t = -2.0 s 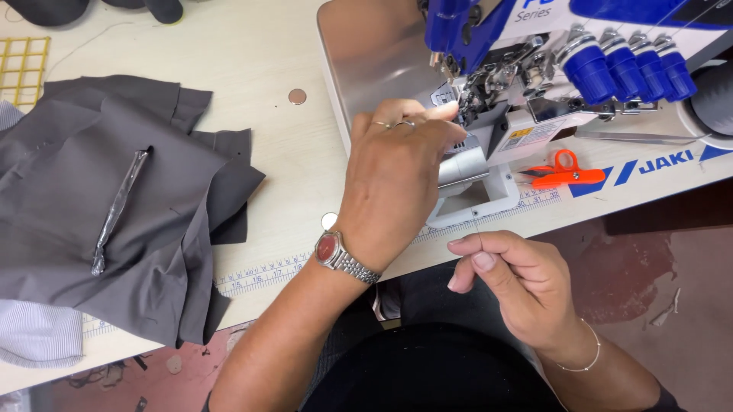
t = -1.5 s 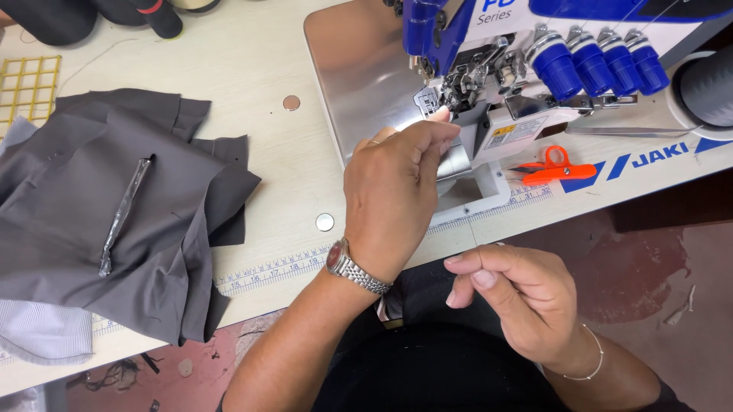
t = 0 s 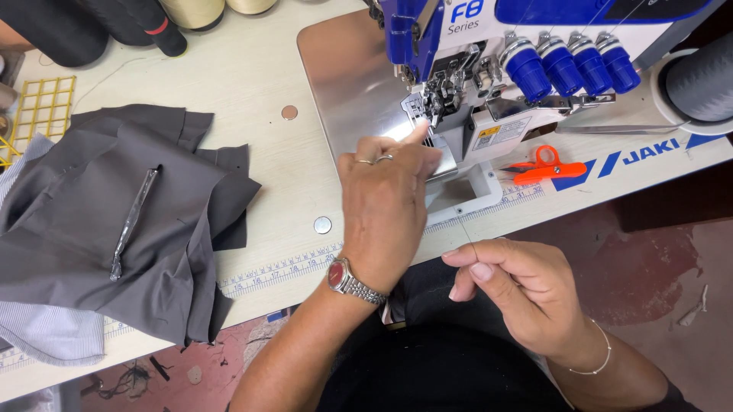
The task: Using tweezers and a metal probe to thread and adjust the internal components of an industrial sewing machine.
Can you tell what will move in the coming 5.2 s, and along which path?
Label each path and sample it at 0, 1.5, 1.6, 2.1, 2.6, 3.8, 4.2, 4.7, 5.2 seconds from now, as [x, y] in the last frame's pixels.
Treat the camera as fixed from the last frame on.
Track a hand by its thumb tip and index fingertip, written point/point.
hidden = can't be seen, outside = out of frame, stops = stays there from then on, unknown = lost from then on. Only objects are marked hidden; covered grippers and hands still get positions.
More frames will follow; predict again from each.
thin gray sewing thread: [465, 230] [428, 174] [420, 178] hidden hidden hidden hidden hidden hidden
left hand: [426, 159]/[431, 169] [393, 161]/[406, 158] [402, 163]/[412, 164] [410, 115]/[412, 116] [404, 109]/[416, 107] [426, 106]/[435, 107] [425, 110]/[434, 112] stops
right hand: [477, 264]/[449, 258] [451, 190]/[448, 173] [441, 193]/[437, 180] [466, 180]/[462, 180] [468, 194]/[464, 191] [475, 199]/[470, 194] [476, 197]/[473, 193] [472, 197]/[470, 193] [470, 198]/[467, 193]

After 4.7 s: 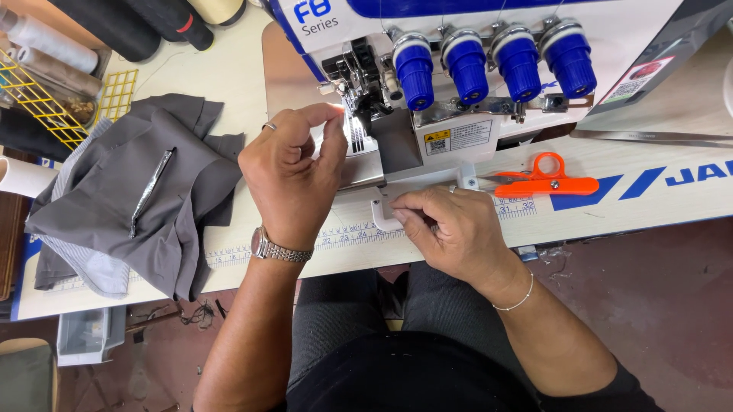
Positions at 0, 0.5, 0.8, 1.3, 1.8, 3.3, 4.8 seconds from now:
orange thread snips: [546, 184] [546, 184] [546, 184] [546, 184] [546, 184] [546, 184] [440, 232]
left hand: [333, 115]/[335, 121] [329, 116]/[341, 115] [324, 117]/[337, 119] [313, 104]/[313, 106] [331, 115]/[338, 108] [374, 255]/[359, 236] [347, 213]/[354, 212]
right hand: [396, 209]/[399, 204] [396, 210]/[397, 203] [395, 208]/[395, 203] [390, 207]/[392, 202] [392, 206]/[395, 202] [383, 189]/[383, 182] [402, 243]/[422, 243]

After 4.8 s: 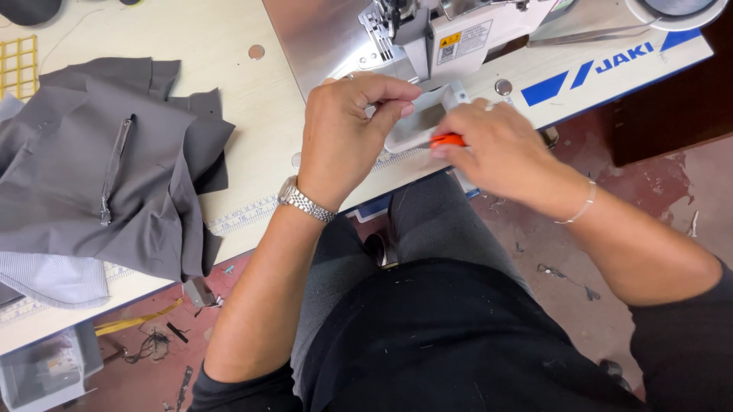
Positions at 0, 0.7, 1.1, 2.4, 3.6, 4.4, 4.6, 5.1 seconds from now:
orange thread snips: [449, 141] [434, 134] [493, 119] [507, 98] stops
long metal tweezers: [589, 35] [589, 35] [589, 35] hidden [500, 93] [487, 95] [492, 70] [468, 29]
thin gray sewing thread: [415, 105] [413, 114] hidden [413, 94] [382, 63] [367, 57] hidden hidden
left hand: [408, 102]/[417, 97] [409, 103]/[421, 100] [394, 100]/[417, 86] [404, 96]/[406, 95] [378, 73]/[389, 69] [374, 71]/[386, 70] [359, 95]/[364, 69] [338, 80]/[334, 60]
right hand: [431, 147]/[444, 146] [417, 143]/[427, 132] [488, 124]/[490, 99] [461, 125]/[463, 110] [450, 79]/[473, 51] [435, 74]/[464, 69] [429, 47]/[455, 45] [387, 9]/[404, 21]

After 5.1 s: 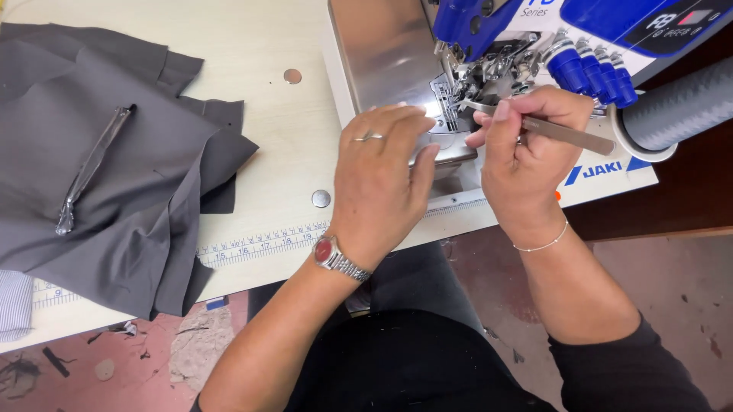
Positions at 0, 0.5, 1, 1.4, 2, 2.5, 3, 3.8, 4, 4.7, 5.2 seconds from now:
long metal tweezers: [538, 126] [534, 125] [536, 123] [536, 122] [534, 122] [533, 122] [531, 130] [526, 135] [523, 135] [522, 133] [559, 136]
left hand: [431, 144]/[433, 125] [432, 143]/[436, 130] [441, 124]/[433, 125] [440, 125]/[432, 126] [440, 124]/[432, 126] [442, 125]/[432, 128] [441, 123]/[431, 125] [441, 122]/[432, 125] [441, 123]/[432, 126] [441, 123]/[432, 126] [441, 116]/[431, 116]
right hand: [506, 98]/[504, 108] [506, 99]/[507, 107] [510, 95]/[513, 105] [512, 96]/[516, 105] [511, 94]/[516, 104] [511, 95]/[517, 103] [508, 100]/[508, 110] [500, 109]/[511, 114] [499, 109]/[508, 114] [500, 108]/[506, 113] [524, 119]/[545, 115]

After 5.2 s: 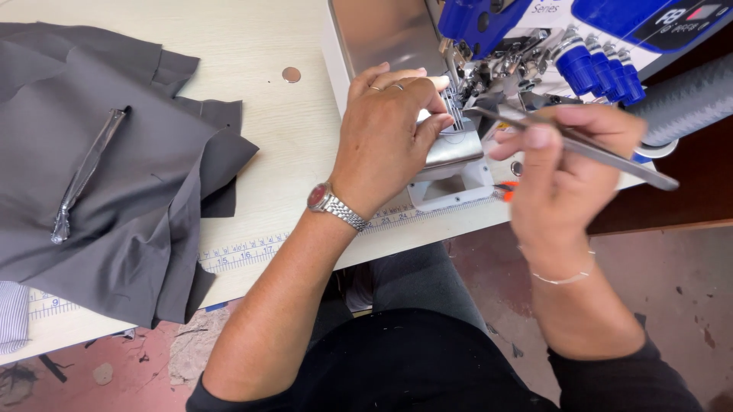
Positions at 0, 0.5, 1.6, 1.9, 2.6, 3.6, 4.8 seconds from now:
long metal tweezers: [573, 141] [516, 51] [497, 59] [500, 57] [502, 54] [499, 57] [521, 48]
left hand: [447, 119]/[437, 119] [442, 118]/[431, 89] [443, 118]/[428, 61] [443, 119]/[428, 62] [445, 121]/[431, 63] [444, 120]/[430, 64] [434, 109]/[429, 63]
right hand: [537, 124]/[557, 119] [464, 56]/[505, 42] [459, 62]/[485, 51] [460, 62]/[485, 52] [465, 55]/[490, 53] [465, 57]/[486, 54] [476, 37]/[510, 42]

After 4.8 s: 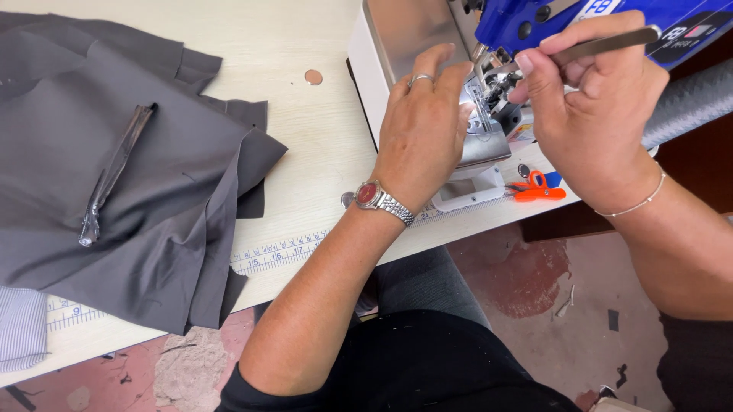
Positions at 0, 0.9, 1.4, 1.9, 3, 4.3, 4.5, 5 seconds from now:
long metal tweezers: [572, 51] [606, 175] [562, 168] [548, 169] [548, 165] [558, 123] [561, 123] [586, 115]
thin gray sewing thread: hidden hidden hidden hidden hidden [477, 77] [472, 71] [449, 52]
left hand: [468, 109]/[468, 66] [487, 91]/[493, 81] [484, 96]/[496, 88] [478, 96]/[492, 91] [487, 90]/[492, 97] [455, 74]/[466, 79] [446, 70]/[456, 70] [407, 39]/[421, 39]
right hand: [527, 41]/[561, 45] [583, 160]/[598, 156] [550, 151]/[557, 148] [532, 151]/[535, 145] [531, 145]/[536, 144] [559, 112]/[549, 121] [560, 111]/[548, 122] [585, 99]/[567, 113]

